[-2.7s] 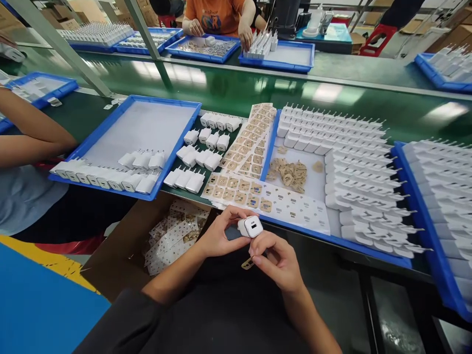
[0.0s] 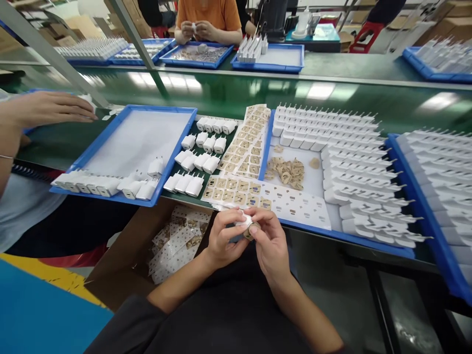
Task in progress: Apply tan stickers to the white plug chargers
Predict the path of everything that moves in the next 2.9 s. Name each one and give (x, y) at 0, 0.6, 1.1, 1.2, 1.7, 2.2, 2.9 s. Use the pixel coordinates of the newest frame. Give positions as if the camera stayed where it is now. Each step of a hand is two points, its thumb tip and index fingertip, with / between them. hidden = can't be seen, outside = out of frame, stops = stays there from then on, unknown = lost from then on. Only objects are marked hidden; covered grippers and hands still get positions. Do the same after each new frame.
white plug charger: (245, 224) (244, 224) (227, 218) (224, 217) (143, 161) (161, 147) (168, 143)
tan sticker: (249, 234) (248, 233) (269, 223) (283, 170) hidden hidden hidden
left hand: (251, 232)/(247, 230) (248, 233)/(245, 228) (232, 225)/(224, 212) (225, 225)/(218, 209) (152, 165)/(144, 154) (162, 142)/(157, 140) (179, 148)/(173, 139)
right hand: (250, 227)/(253, 223) (253, 229)/(252, 222) (275, 213)/(275, 211) (288, 184)/(289, 175) (276, 191)/(272, 186) (271, 198)/(265, 193) (272, 197)/(263, 187)

